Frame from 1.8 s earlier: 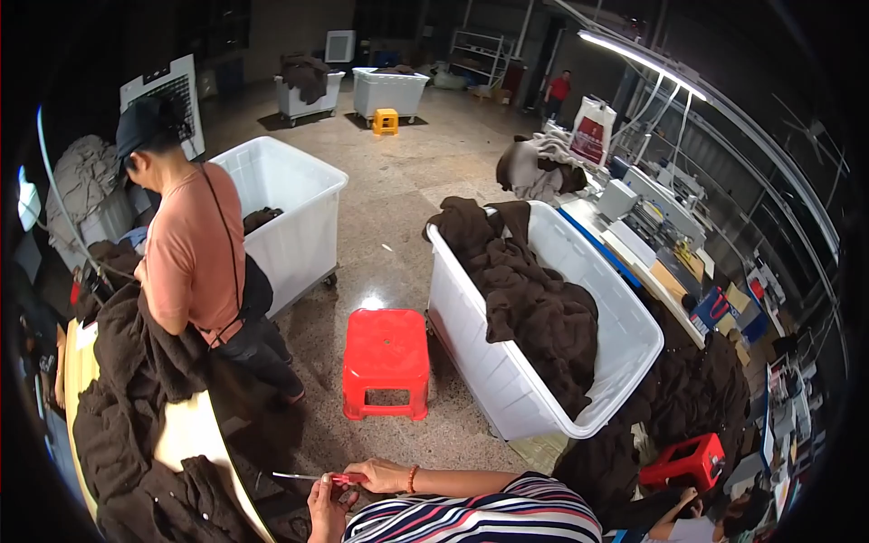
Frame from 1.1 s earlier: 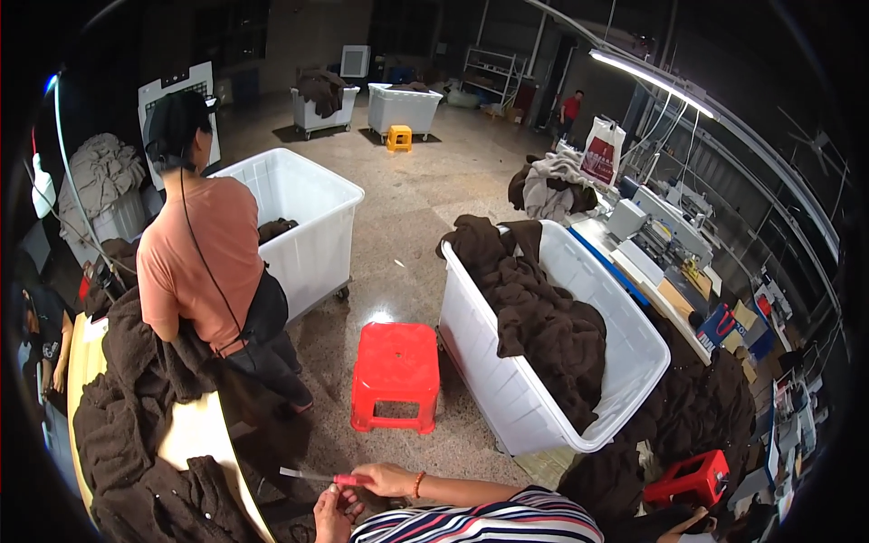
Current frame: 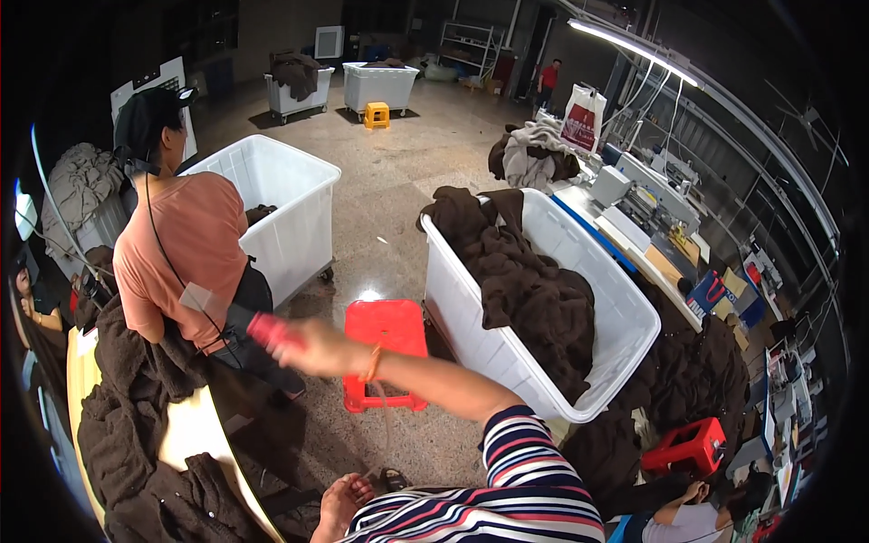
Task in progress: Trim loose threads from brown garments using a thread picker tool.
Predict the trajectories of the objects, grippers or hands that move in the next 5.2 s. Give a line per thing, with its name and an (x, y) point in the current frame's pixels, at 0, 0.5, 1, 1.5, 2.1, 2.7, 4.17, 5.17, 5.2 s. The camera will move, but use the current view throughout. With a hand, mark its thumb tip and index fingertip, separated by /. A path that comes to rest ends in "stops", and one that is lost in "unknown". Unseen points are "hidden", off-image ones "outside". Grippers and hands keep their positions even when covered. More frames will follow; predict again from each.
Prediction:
red-handled air blow gun with metal nozzle: (269, 330) (104, 319) (113, 268) (297, 404) (258, 458) (227, 504) (187, 464) (191, 452) (195, 458)
left hand: (346, 477)/(356, 477) (329, 505)/(338, 506) (336, 478)/(346, 479) (336, 494)/(346, 490) (193, 516)/(156, 511) (182, 531)/(183, 530) (181, 509)/(178, 514) (202, 521)/(182, 521) (204, 526)/(186, 525)
right hand: (281, 352)/(282, 346) (118, 341)/(132, 349) (123, 292)/(131, 292) (302, 415)/(290, 409) (262, 465)/(254, 463) (229, 505)/(229, 500) (188, 463)/(190, 458) (196, 455)/(197, 449) (199, 458)/(199, 452)

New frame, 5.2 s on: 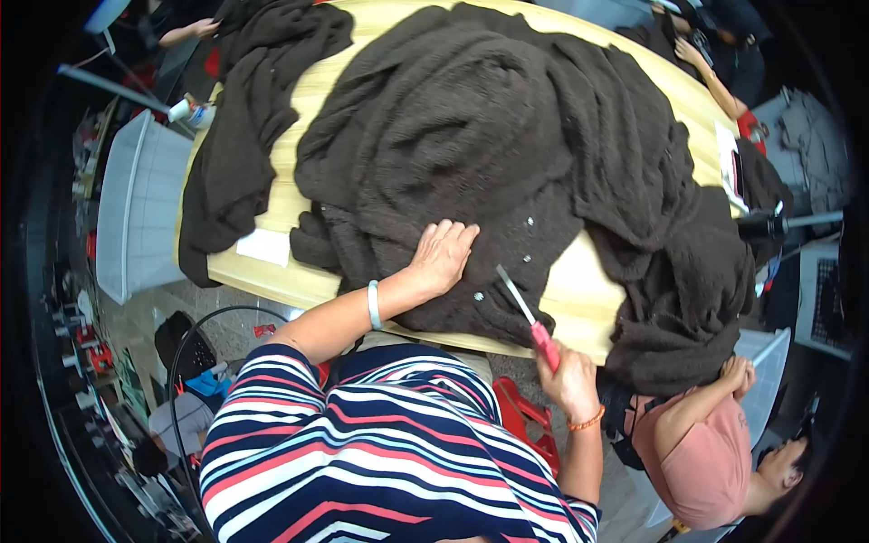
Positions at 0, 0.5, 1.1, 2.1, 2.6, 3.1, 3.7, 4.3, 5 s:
red-handled air blow gun with metal nozzle: (543, 342) (521, 308) (546, 291) (529, 311) (542, 316) (548, 282) (517, 247) (550, 274) (566, 316)
dark brown knit cardigan with buttons: (434, 136) (433, 152) (419, 119) (434, 126) (449, 126) (172, 112) (114, 281) (245, 137) (245, 137)
dark brown knit cardigan with buttons: (505, 258) (505, 258) (505, 258) (505, 258) (505, 258) (505, 258) (505, 258) (505, 258) (448, 170)
left hand: (466, 254)/(477, 225) (316, 173)/(300, 175) (419, 224)/(437, 214) (422, 268)/(439, 184) (382, 189)/(391, 172) unknown
right hand: (538, 356)/(546, 353) (513, 320)/(520, 311) (535, 302)/(540, 300) (529, 324)/(534, 317) (542, 328)/(547, 323) (545, 297)/(547, 288) (513, 261)/(520, 256) (537, 281)/(546, 282) (563, 321)/(567, 316)

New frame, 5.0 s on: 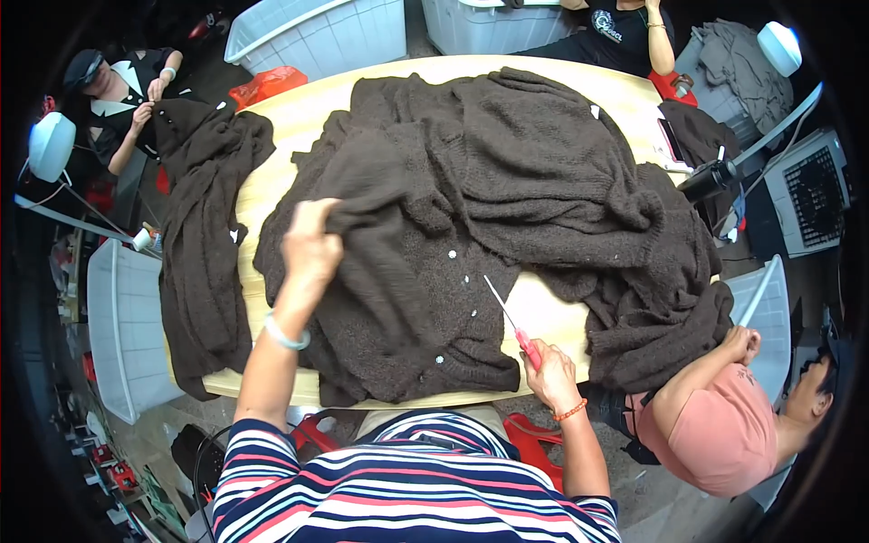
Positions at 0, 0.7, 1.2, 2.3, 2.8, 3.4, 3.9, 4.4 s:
red-handled air blow gun with metal nozzle: (528, 349) (530, 349) (503, 321) (523, 370) (516, 370) (499, 363) (520, 371) (513, 374)
left hand: (323, 229)/(332, 202) (455, 309)/(448, 277) (451, 302)/(455, 277) (451, 311)/(438, 278) (429, 280)/(433, 274) (421, 273)/(432, 261) (455, 307)/(445, 288) (460, 324)/(456, 313)
right hand: (527, 355)/(530, 349) (531, 356)/(533, 350) (511, 334)/(518, 335) (531, 381)/(536, 377) (523, 380)/(527, 375) (509, 377)/(516, 376) (528, 381)/(531, 376) (521, 386)/(526, 382)

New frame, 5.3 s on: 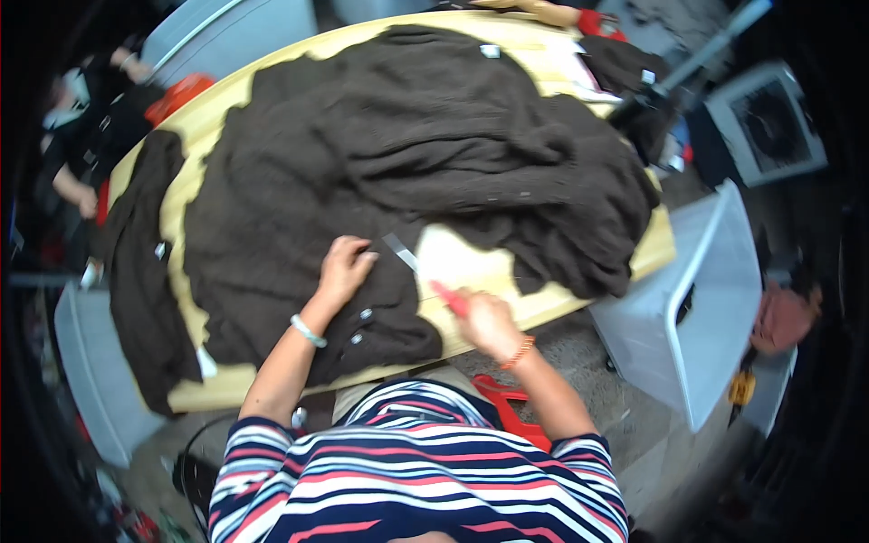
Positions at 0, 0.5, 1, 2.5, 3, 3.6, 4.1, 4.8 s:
red-handled air blow gun with metal nozzle: (449, 299) (454, 331) (456, 297) (375, 242) (277, 129) (327, 161) (435, 203) (467, 199)
dark brown knit cardigan with buttons: (285, 224) (276, 249) (193, 260) (227, 227) (207, 263) (205, 255) (227, 256) (219, 254)
left hand: (370, 261)/(363, 245) (361, 289)/(358, 286) (78, 336)/(75, 331) (218, 302)/(191, 277) (208, 346)/(209, 333) (210, 338)/(194, 327) (167, 290)/(162, 286) (202, 301)/(170, 299)
right hand: (451, 317)/(453, 309) (455, 341)/(462, 336) (457, 308)/(463, 303) (377, 258)/(385, 251) (274, 151)/(289, 149) (331, 175)/(341, 170) (432, 220)/(443, 213) (459, 216)/(466, 207)

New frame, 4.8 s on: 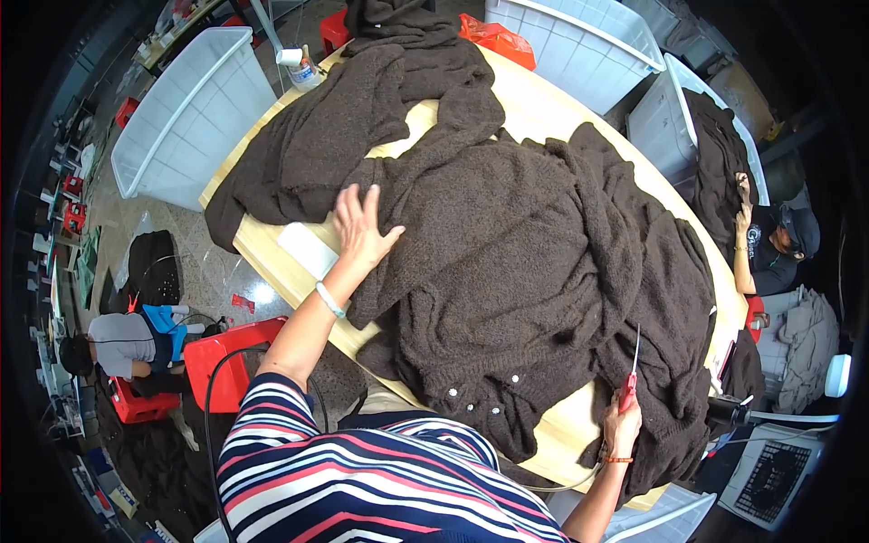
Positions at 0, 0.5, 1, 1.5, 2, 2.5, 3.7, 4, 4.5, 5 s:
red-handled air blow gun with metal nozzle: (627, 392) (605, 381) (488, 383) (503, 370) (499, 372) (486, 373) (509, 345) (491, 361) (486, 364) (511, 331)
dark brown knit cardigan with buttons: (462, 224) (472, 223) (481, 250) (484, 244) (480, 243) (481, 238) (482, 240) (481, 240) (480, 240) (483, 231)
left hand: (399, 228)/(376, 189) (412, 224)/(430, 209) (436, 287)/(440, 269) (450, 287)/(444, 273) (449, 286)/(449, 290) (442, 285)/(446, 285) (452, 282)/(445, 271) (445, 291)/(429, 290) (443, 297)/(426, 295) (462, 211)/(454, 203)
right hand: (615, 397)/(620, 393) (593, 388)/(597, 384) (495, 401)/(503, 392) (507, 383)/(511, 372) (507, 384)/(511, 378) (498, 384)/(504, 381) (511, 358)/(516, 351) (503, 373)/(506, 367) (496, 375)/(503, 372) (513, 344)/(518, 336)

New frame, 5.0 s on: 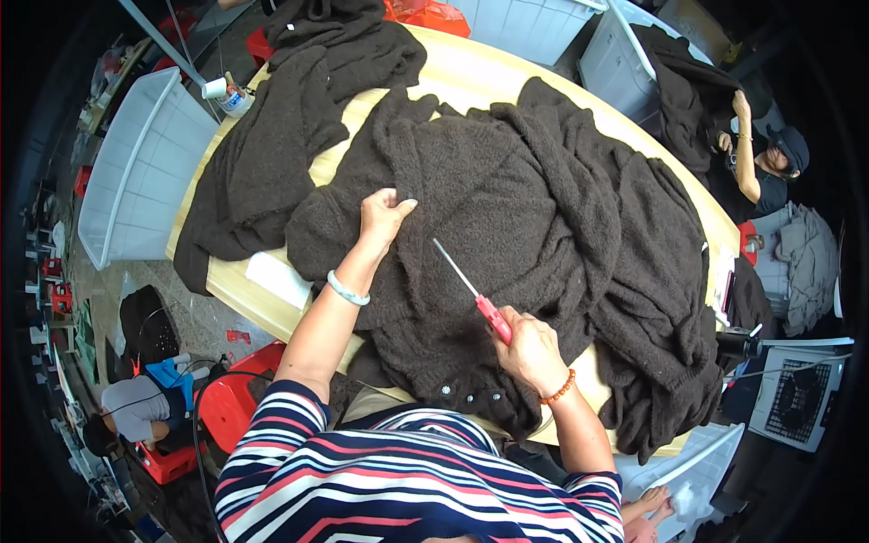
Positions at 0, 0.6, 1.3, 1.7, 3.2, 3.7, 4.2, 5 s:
red-handled air blow gun with metal nozzle: (493, 318) (457, 292) (435, 335) (454, 323) (691, 309) (632, 274) (648, 282) (669, 294)
dark brown knit cardigan with buttons: (445, 217) (442, 211) (459, 229) (463, 224) hidden outside (748, 379) (632, 249)
left hand: (419, 202)/(410, 195) (413, 219)/(416, 213) (397, 246)/(394, 246) (366, 266)/(343, 225) unknown
right hand: (497, 331)/(501, 322) (463, 308)/(476, 304) (448, 357)/(453, 347) (466, 348)/(470, 337) (679, 309)/(681, 302) (625, 281)/(629, 269) (632, 327)/(638, 311) (662, 289)/(665, 283)

